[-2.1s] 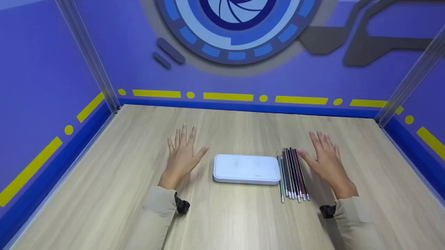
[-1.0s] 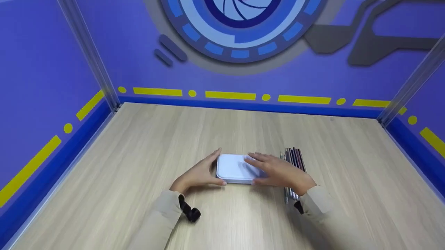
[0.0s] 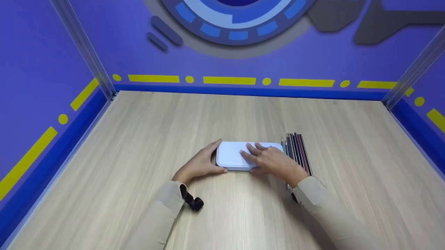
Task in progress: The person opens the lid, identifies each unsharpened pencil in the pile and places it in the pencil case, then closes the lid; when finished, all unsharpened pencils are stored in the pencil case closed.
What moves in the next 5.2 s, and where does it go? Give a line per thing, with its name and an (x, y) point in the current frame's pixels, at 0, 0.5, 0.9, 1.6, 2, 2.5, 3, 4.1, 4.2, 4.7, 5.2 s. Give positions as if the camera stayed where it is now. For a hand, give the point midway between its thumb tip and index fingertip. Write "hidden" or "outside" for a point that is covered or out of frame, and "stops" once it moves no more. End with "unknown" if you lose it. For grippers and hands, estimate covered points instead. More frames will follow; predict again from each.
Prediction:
light blue pencil case: (249, 156) (250, 156) (249, 156) (250, 156) (250, 156) (250, 155) (250, 155) (251, 149) (251, 148) (251, 145) (250, 144)
right hand: (249, 165) (249, 165) (250, 164) (258, 157) (267, 152) (275, 148) (281, 145) (284, 128) (286, 125) (293, 118) (287, 116)

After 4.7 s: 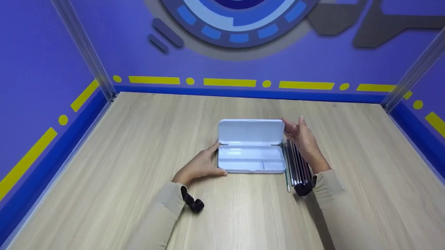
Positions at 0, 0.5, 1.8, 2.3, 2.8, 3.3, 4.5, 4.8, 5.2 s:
red and black pencil: hidden hidden hidden (308, 162) (308, 162) (309, 162) (312, 156) (308, 148) (295, 140)
right hand: (293, 121) (287, 118) (285, 126) (295, 138) (306, 150) (307, 158) (312, 156) (309, 150) (300, 144)

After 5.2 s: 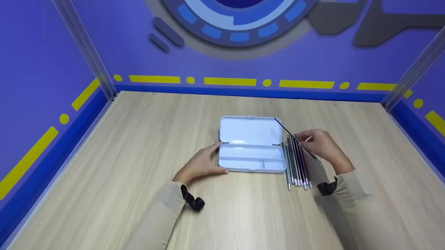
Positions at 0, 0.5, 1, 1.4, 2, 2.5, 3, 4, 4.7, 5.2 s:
red and black pencil: (296, 138) (276, 139) (261, 144) (253, 147) (250, 157) stops
right hand: (300, 143) (283, 143) (267, 147) (258, 150) (256, 153) (261, 152) (273, 149) (299, 149) (305, 155) (304, 156)

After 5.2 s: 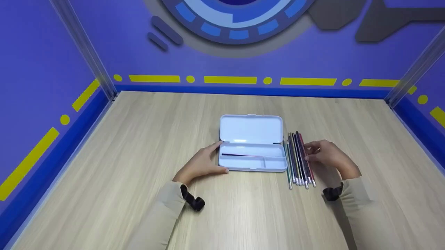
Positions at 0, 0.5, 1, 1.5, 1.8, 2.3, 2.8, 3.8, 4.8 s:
red pencil: (307, 159) (308, 159) (310, 158) (311, 157) (311, 154) (308, 143) (293, 135) (259, 139) (251, 148)
right hand: (306, 155) (308, 156) (307, 155) (308, 154) (309, 150) (308, 142) (294, 136) (260, 143) (253, 149)

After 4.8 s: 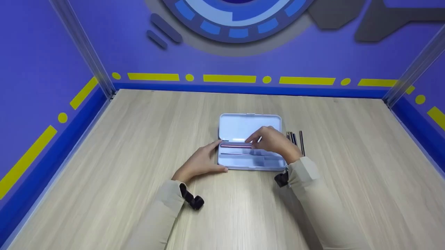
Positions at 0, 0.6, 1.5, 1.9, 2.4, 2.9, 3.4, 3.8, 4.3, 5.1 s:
dark blue striped pencil: (304, 156) (304, 156) (304, 156) (304, 156) (304, 156) (305, 156) (306, 154) (305, 152) (302, 141) (278, 129)
right hand: (252, 148) (261, 146) (289, 142) (298, 143) (304, 149) (303, 151) (304, 151) (304, 150) (302, 140) (280, 131)

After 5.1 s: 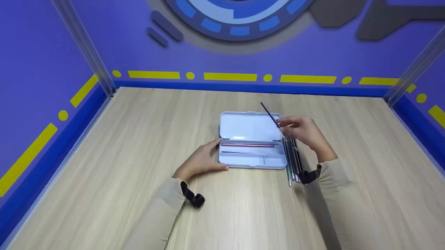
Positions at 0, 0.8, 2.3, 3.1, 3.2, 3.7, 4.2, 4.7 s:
dark blue striped pencil: (279, 127) (257, 135) (251, 149) stops
dark striped pencil: (300, 159) (300, 159) (300, 159) (300, 159) (300, 159) (302, 158) (306, 155) (305, 148)
right hand: (281, 129) (259, 138) (283, 139) (297, 145) (297, 146) (300, 151) (302, 149) (302, 142)

